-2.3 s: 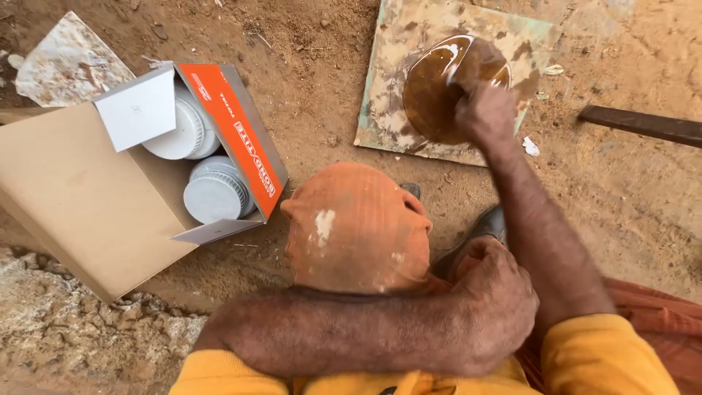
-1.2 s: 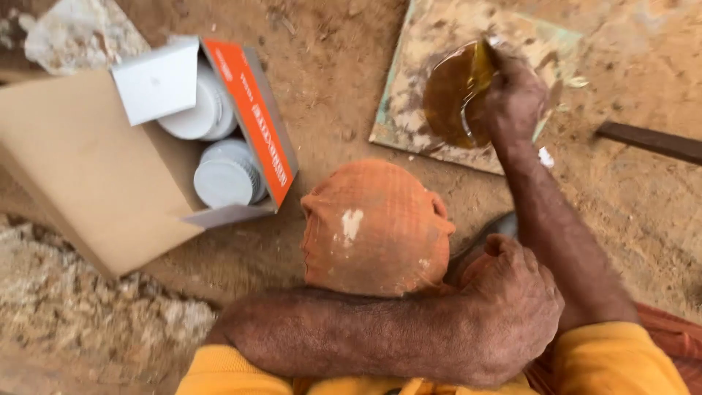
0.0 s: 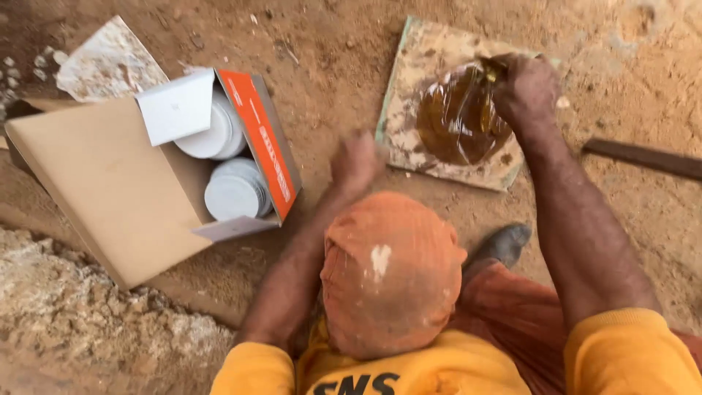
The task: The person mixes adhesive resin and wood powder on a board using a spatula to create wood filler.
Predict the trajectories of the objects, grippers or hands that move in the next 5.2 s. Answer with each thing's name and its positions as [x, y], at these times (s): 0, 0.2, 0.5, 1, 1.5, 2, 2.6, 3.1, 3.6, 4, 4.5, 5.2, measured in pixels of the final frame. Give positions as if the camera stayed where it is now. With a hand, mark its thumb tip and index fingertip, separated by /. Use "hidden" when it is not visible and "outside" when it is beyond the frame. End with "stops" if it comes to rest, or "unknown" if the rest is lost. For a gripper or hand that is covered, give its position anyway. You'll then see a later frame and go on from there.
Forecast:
small metal spatula: [499, 67] [471, 60] [423, 123] [458, 136] [516, 105] [514, 147] [481, 134] [494, 84] [503, 60] [429, 144] [496, 158] [499, 113]
left hand: [386, 145]/[373, 125] [376, 157]/[373, 128] [375, 152]/[371, 128] [378, 147]/[372, 125] [385, 151]/[377, 120] [383, 142]/[375, 115] [381, 144]/[375, 124] [380, 146]/[375, 130] [384, 146]/[375, 124] [380, 153]/[374, 127] [383, 151]/[377, 125] [381, 145]/[379, 124]
right hand: [497, 68]/[492, 70] [482, 69]/[472, 63] [431, 134]/[433, 130] [481, 148]/[463, 132] [515, 125]/[532, 104] [516, 146]/[516, 140] [481, 138]/[481, 123] [483, 116]/[479, 102] [511, 63]/[508, 60] [434, 156]/[434, 150] [494, 158]/[497, 154] [475, 153]/[487, 142]

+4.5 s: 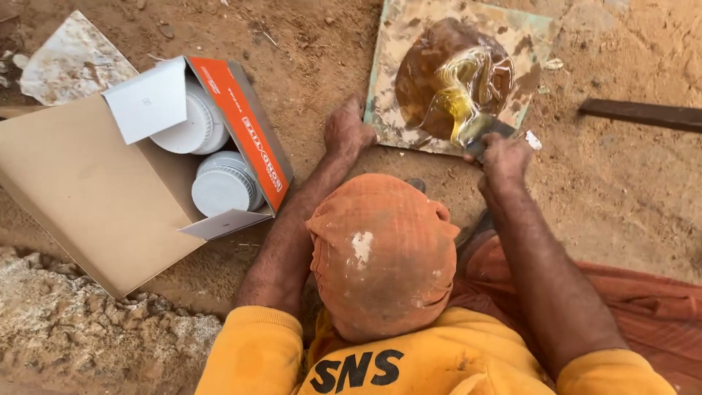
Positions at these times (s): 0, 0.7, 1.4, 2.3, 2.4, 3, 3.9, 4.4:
small metal spatula: [487, 134] [488, 88] [465, 107] [422, 117] [426, 112] [481, 140] [454, 116] [459, 109]
right hand: [486, 134]/[489, 130] [466, 130]/[478, 118] [464, 108]/[454, 102] [432, 119]/[422, 122] [428, 140]/[428, 136] [479, 137]/[484, 135] [460, 115]/[447, 101] [464, 126]/[452, 113]

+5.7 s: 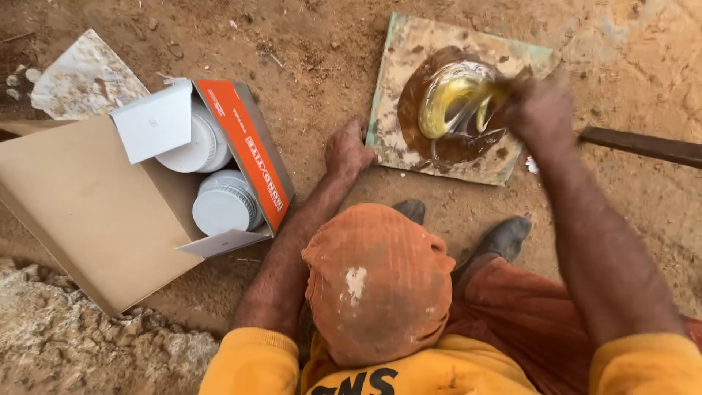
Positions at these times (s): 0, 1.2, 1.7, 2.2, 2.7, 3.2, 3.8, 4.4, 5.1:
small metal spatula: [507, 90] [461, 126] [485, 98] [422, 128] [456, 125] [495, 112] [499, 111] [480, 116] [459, 125]
right hand: [492, 94]/[486, 89] [470, 117]/[460, 108] [491, 96]/[480, 94] [425, 148]/[423, 146] [473, 133]/[451, 119] [498, 121]/[494, 109] [503, 111]/[506, 102] [479, 127]/[474, 110] [469, 141]/[459, 119]

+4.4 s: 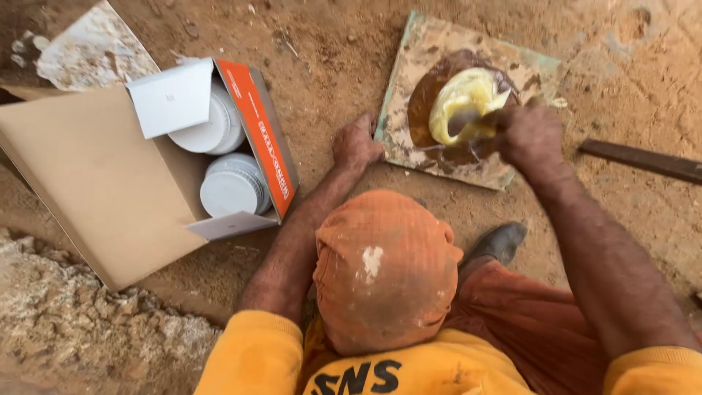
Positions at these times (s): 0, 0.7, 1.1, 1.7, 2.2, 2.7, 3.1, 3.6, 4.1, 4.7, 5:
small metal spatula: [488, 129] [468, 137] [495, 120] [477, 133] [463, 143] [461, 137] [457, 131] [459, 131] [461, 128] [460, 119] [471, 125]
left hand: [380, 148]/[374, 126] [375, 147]/[367, 126] [360, 154]/[354, 151] [134, 191]/[117, 185] outside outside outside outside outside outside outside
right hand: [487, 139]/[483, 124] [476, 153]/[467, 131] [485, 148]/[495, 127] [485, 157]/[498, 147] [449, 170]/[466, 147] [451, 163]/[459, 142] [450, 155]/[456, 132] [448, 155]/[456, 129] [450, 152]/[459, 125] [459, 142]/[460, 112] [462, 144]/[468, 114]

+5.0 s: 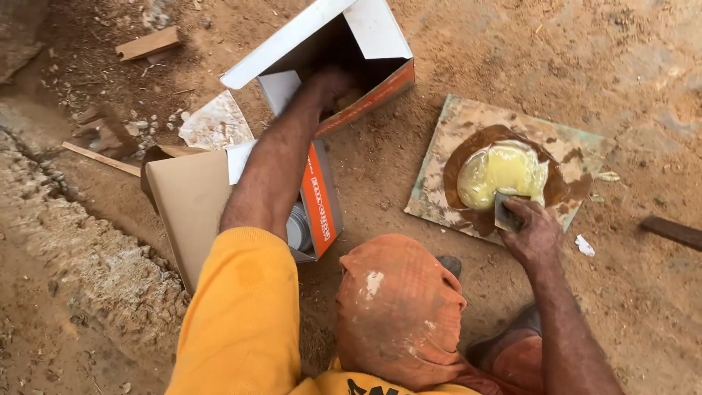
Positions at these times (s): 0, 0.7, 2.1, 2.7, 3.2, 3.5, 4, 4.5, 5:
small metal spatula: [510, 212] [504, 208] [501, 206] [507, 214] [502, 214] [504, 212] [510, 206] [522, 198] [529, 157]
handful of ochre wood powder: hidden [327, 51] [498, 176] [498, 176] [498, 176] [498, 176] [498, 176] hidden hidden
handful of ochre wood powder: hidden hidden hidden hidden hidden [343, 69] [432, 123] hidden hidden
left hand: [356, 42]/[363, 47] [310, 9]/[326, 28] [478, 129]/[483, 140] [359, 47]/[351, 41] [378, 75]/[374, 75] [355, 54]/[347, 56] [453, 94]/[442, 107] [461, 163]/[452, 158] [422, 212]/[409, 185]
right hand: [501, 229]/[507, 201] [495, 232]/[503, 201] [512, 224]/[504, 196] [507, 230]/[508, 201] [511, 232]/[504, 203] [513, 231]/[507, 201] [516, 209]/[516, 201] [527, 208]/[528, 197] [537, 163]/[536, 153]

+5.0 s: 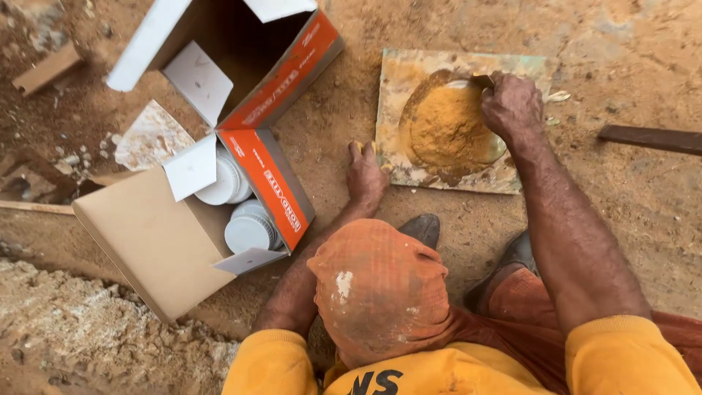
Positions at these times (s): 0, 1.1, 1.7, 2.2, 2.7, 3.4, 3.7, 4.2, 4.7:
small metal spatula: [482, 84] [512, 151] [470, 129] [506, 115] [495, 204] [472, 127] [476, 141] [469, 128] [459, 109]
right hand: [491, 89]/[488, 79] [507, 153]/[521, 141] [464, 147]/[463, 132] [496, 124]/[493, 116] [498, 202]/[504, 198] [485, 141]/[488, 131] [467, 159]/[460, 138] [469, 137]/[469, 135] [467, 116]/[468, 119]

